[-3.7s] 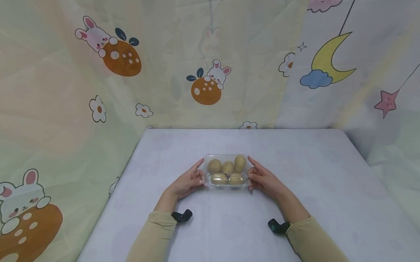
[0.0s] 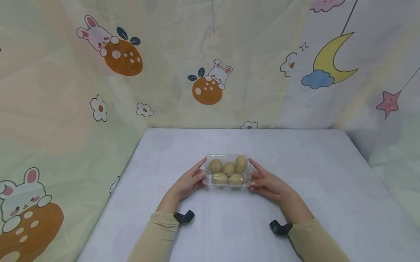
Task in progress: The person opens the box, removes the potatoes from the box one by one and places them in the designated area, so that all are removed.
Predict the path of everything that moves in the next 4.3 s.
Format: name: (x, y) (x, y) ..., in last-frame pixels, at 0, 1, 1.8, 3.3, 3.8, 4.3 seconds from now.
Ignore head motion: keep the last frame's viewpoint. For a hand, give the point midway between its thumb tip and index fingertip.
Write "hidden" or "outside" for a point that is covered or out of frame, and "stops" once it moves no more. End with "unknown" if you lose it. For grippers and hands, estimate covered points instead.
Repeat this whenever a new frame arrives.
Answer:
clear plastic clamshell box: (228, 171) (228, 171) (228, 170) (228, 163) stops
right hand: (252, 172) (251, 173) (252, 168) (250, 144) (249, 140) (250, 143)

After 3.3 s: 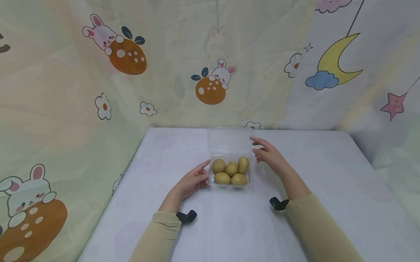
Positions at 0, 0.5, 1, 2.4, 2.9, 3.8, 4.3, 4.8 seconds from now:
right hand: (253, 144) (251, 140) (253, 144) (251, 147) (244, 161) (244, 166) (243, 168) (242, 168)

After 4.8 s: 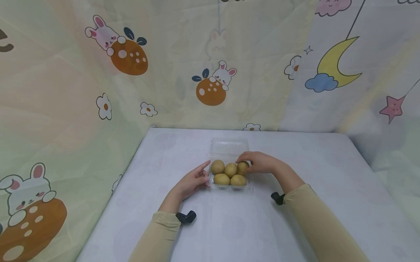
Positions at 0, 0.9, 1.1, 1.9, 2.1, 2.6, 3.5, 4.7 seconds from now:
oblong yellow potato: (243, 168) (243, 167) (244, 162) (262, 158) (263, 159) (265, 162) stops
right hand: (242, 169) (243, 167) (245, 163) (265, 157) (266, 158) (268, 160) stops

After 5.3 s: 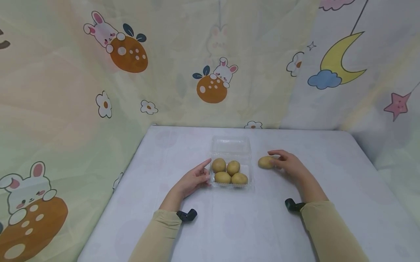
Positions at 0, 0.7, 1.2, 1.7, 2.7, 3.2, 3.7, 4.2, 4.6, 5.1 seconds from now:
right hand: (271, 158) (267, 154) (253, 157) (244, 161) (236, 166) (233, 168) stops

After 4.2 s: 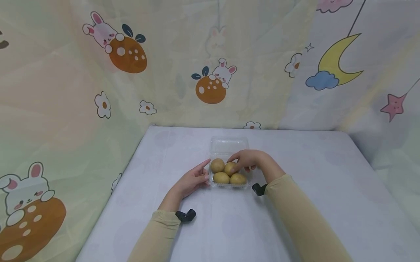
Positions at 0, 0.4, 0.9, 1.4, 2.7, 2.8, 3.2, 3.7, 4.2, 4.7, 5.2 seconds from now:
round yellow potato: (230, 168) (231, 168) (231, 167) (232, 166) (254, 156) (257, 156) (271, 156) (282, 159) stops
right hand: (230, 169) (230, 169) (230, 168) (231, 166) (255, 156) (258, 156) (273, 155) (285, 158) (285, 161) stops

